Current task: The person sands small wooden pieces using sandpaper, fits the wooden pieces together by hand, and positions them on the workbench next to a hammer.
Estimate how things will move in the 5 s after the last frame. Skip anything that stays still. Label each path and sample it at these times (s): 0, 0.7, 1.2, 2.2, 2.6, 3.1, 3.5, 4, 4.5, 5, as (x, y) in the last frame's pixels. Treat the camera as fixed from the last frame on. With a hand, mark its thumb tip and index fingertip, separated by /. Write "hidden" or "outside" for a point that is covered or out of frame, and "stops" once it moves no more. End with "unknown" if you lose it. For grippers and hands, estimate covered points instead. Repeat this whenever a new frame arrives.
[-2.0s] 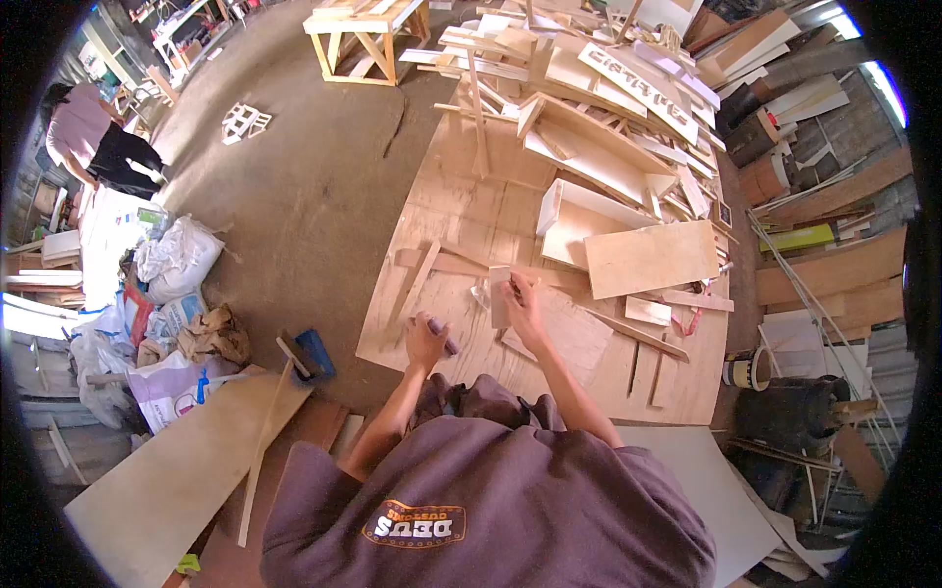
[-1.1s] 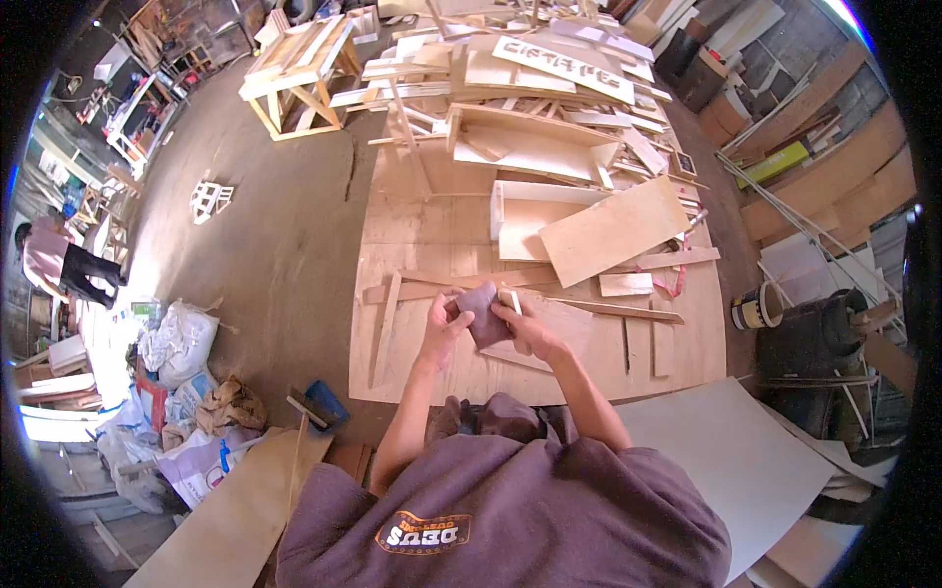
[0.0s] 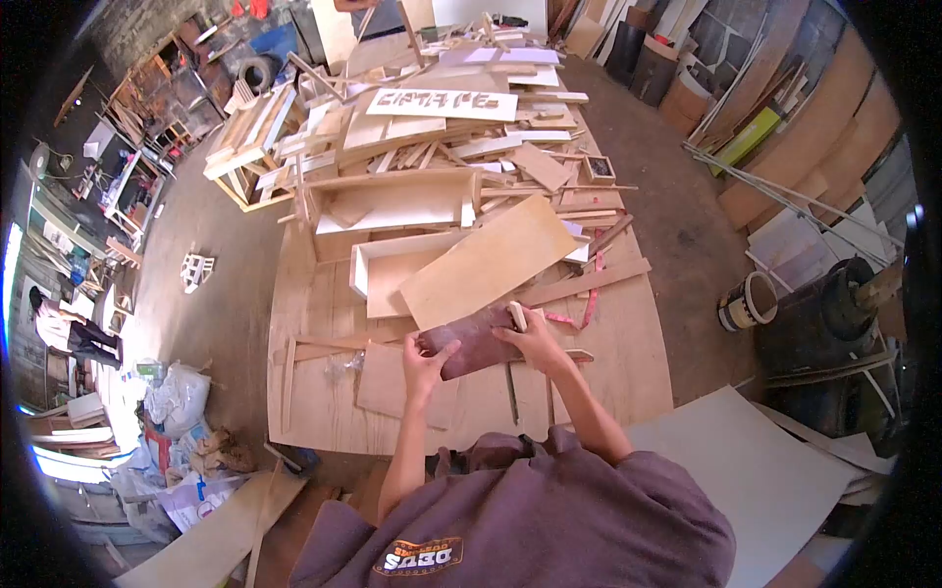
purple-brown sandpaper sheet: (471, 341) (503, 342) (544, 349) (502, 359) (548, 364) (633, 335) (643, 328) (642, 327) (636, 314) (636, 320)
small rectangular wooden piece: (518, 318) (555, 323) (563, 334) (549, 326) (589, 375) (664, 347) (665, 329) (649, 324) (633, 326) (646, 342)
left hand: (458, 342)/(432, 331) (483, 341)/(447, 324) (510, 341)/(491, 305) (486, 347)/(484, 324) (532, 352)/(535, 330) (614, 326)/(606, 314) (627, 331)/(614, 323) (626, 336)/(623, 318) stops
right hand: (493, 332)/(491, 314) (535, 336)/(539, 329) (544, 343)/(542, 325) (534, 337)/(550, 298) (598, 342)/(596, 328) (666, 328)/(666, 324) (668, 330)/(661, 316) (641, 324)/(640, 313) (636, 335)/(633, 325) (642, 342)/(637, 330)

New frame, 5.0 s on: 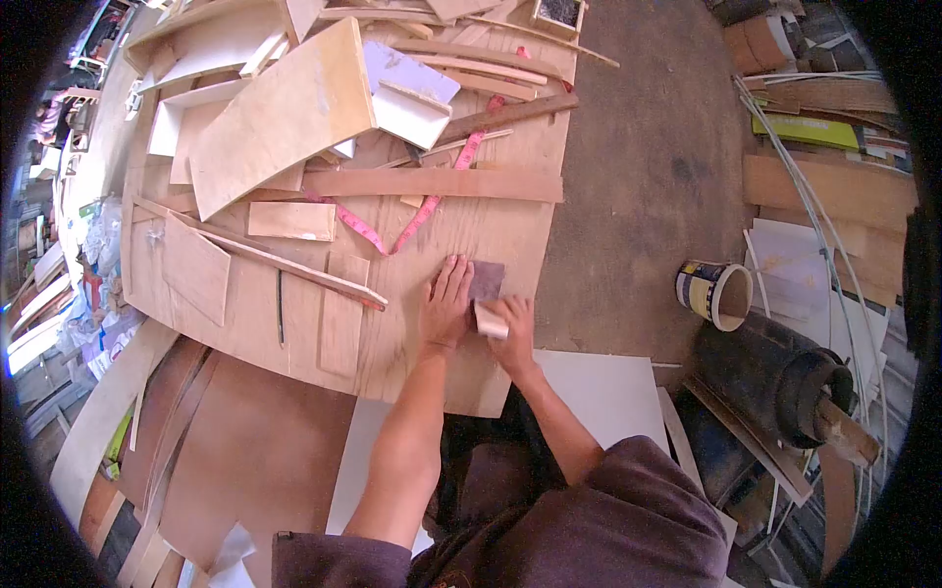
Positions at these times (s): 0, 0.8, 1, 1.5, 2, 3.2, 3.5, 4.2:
purple-brown sandpaper sheet: (484, 282) (480, 276) (477, 277) (483, 273) (482, 277) (349, 236) stops
small rectangular wooden piece: (490, 320) (496, 314) (493, 284) (493, 302) (499, 320) (421, 427) (357, 522) (382, 565)
left hand: (464, 293)/(468, 260) (464, 290)/(463, 257) (462, 291)/(461, 257) (464, 288)/(462, 256) (464, 287)/(462, 254) (367, 433)/(333, 356) (408, 559)/(271, 513) (411, 562)/outside
right hand: (488, 316)/(483, 296) (495, 318)/(490, 298) (492, 283)/(488, 274) (489, 308)/(488, 288) (497, 317)/(493, 303) (399, 471)/(456, 372) (353, 561)/(383, 470) outside/(414, 528)

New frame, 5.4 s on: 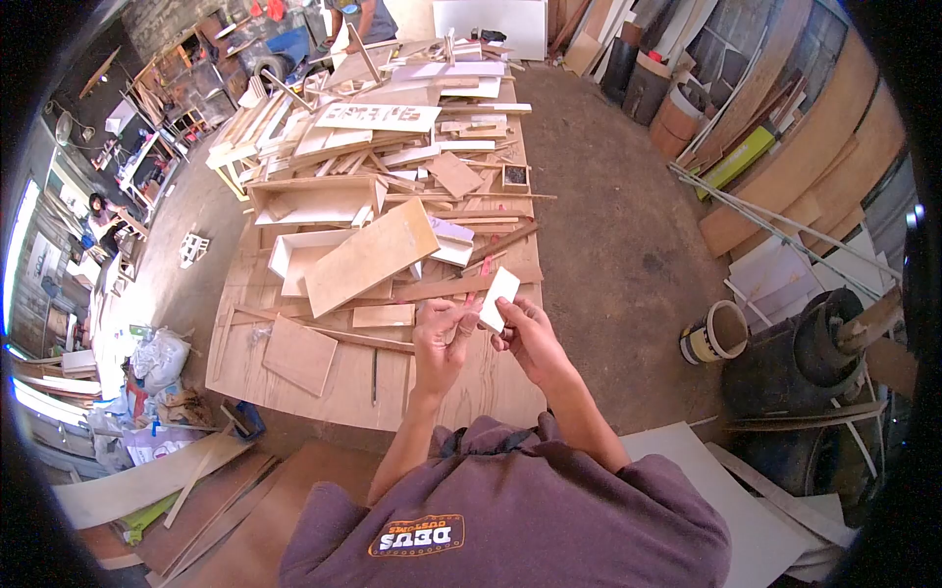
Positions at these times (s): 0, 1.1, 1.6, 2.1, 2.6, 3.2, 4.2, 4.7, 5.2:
small rectangular wooden piece: (499, 300) (504, 311) (578, 288) (646, 275) (670, 265) (670, 263) (663, 295) (662, 313) (669, 320)
left hand: (477, 322)/(474, 307) (496, 331)/(490, 311) (554, 333)/(550, 323) (635, 319)/(631, 312) (659, 308)/(656, 307) (662, 304)/(657, 302) (665, 292)/(663, 289) (646, 313)/(660, 304) (659, 317)/(652, 304)
right hand: (504, 297)/(494, 298) (508, 312)/(494, 315) (576, 299)/(569, 278) (658, 287)/(645, 266) (685, 277)/(674, 257) (689, 263)/(683, 237) (675, 267)/(670, 262) (675, 287)/(662, 290) (675, 291)/(661, 294)

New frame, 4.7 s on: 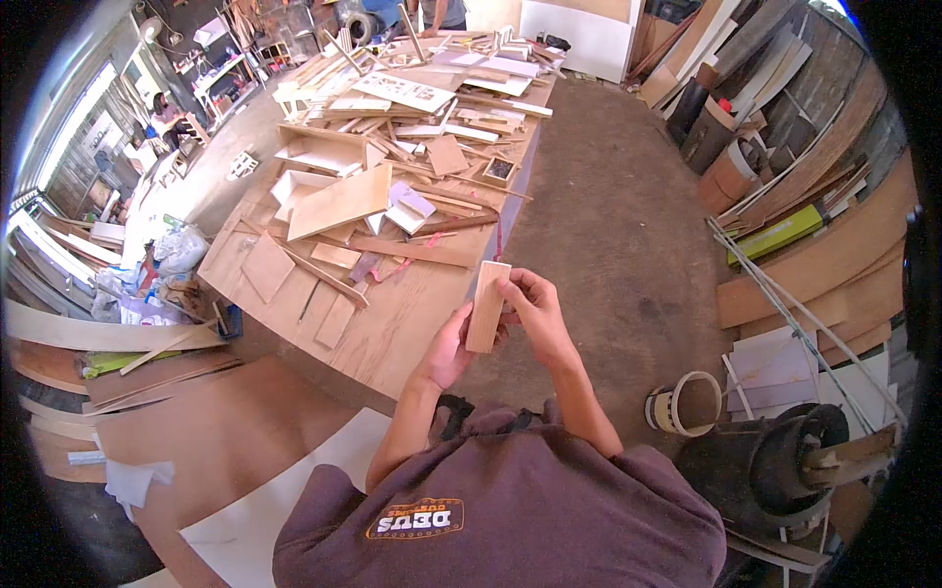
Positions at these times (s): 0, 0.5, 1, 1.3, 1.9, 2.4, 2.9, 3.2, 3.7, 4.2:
purple-brown sandpaper sheet: (364, 266) (364, 266) (364, 266) (364, 266) (364, 266) (364, 262) (375, 271) (417, 292) (429, 293) (436, 300)
small rectangular wooden piece: (487, 306) (493, 316) (489, 327) (469, 326) (424, 298) (384, 276) (393, 255) (407, 261) (456, 295) (462, 297)
left hand: (467, 299)/(500, 300) (466, 303)/(475, 291) (474, 305)/(471, 299) (452, 300)/(453, 301) (388, 312)/(385, 305) (362, 266)/(354, 256) (373, 270)/(364, 260) (415, 289)/(409, 277) (420, 282)/(421, 276) (430, 293)/(410, 275)
right hand: (500, 280)/(493, 281) (505, 286)/(497, 287) (495, 304)/(491, 298) (475, 308)/(474, 299) (435, 272)/(430, 279) (391, 267)/(395, 260) (400, 248)/(402, 247) (413, 248)/(413, 246) (444, 283)/(461, 286) (443, 289)/(451, 290)

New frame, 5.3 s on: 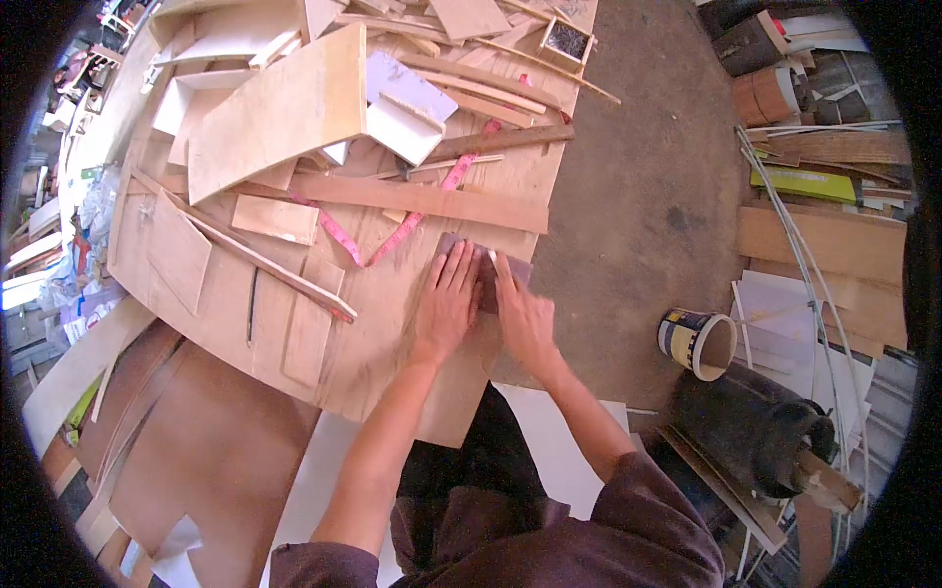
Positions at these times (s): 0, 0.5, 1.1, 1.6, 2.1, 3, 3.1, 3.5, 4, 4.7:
small rectangular wooden piece: (495, 262) (492, 284) (475, 241) (488, 285) (495, 258) (503, 246) (472, 255) (493, 243) (483, 259) (467, 273)
right hand: (506, 293)/(506, 253) (506, 311)/(499, 273) (479, 260)/(480, 228) (494, 309)/(495, 274) (497, 288)/(501, 257) (496, 275)/(497, 243) (482, 279)/(483, 247) (503, 276)/(499, 243) (493, 290)/(490, 252) (480, 299)/(479, 267)

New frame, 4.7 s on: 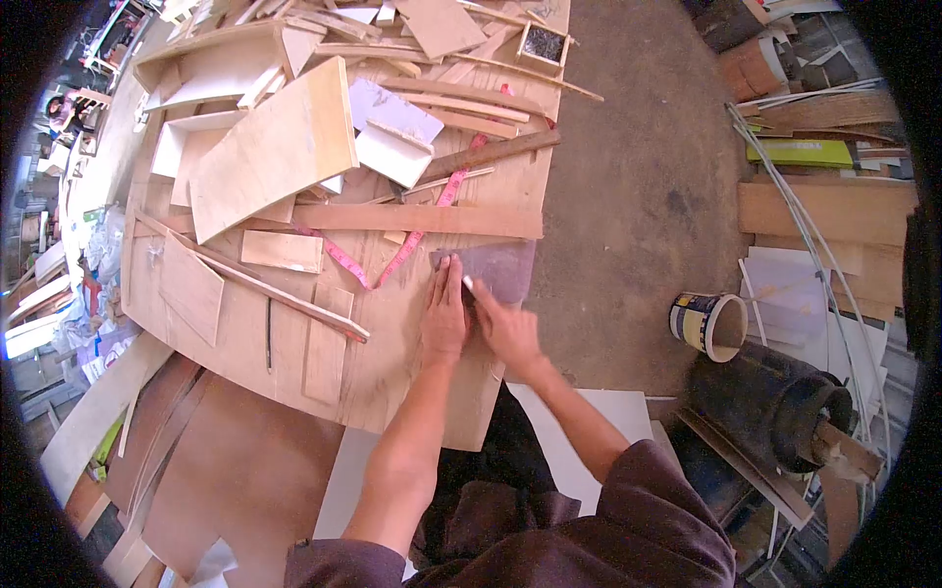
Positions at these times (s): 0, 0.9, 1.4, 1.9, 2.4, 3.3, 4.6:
purple-brown sandpaper sheet: (487, 272) hidden hidden hidden hidden hidden (554, 297)
small rectangular wooden piece: (469, 285) (560, 401) (581, 368) (676, 314) (789, 329) (717, 413) (552, 319)
left hand: (455, 294)/(451, 259) (445, 327)/(444, 307) (496, 350)/(496, 334) (681, 335)/(668, 303) (775, 362)/(783, 336) (726, 426)/(705, 421) (552, 318)/(540, 315)
right hand: (484, 309)/(480, 278) (584, 396)/(570, 358) (591, 365)/(595, 340) (679, 311)/(670, 283) (803, 322)/(800, 283) (733, 400)/(727, 378) (559, 303)/(550, 289)

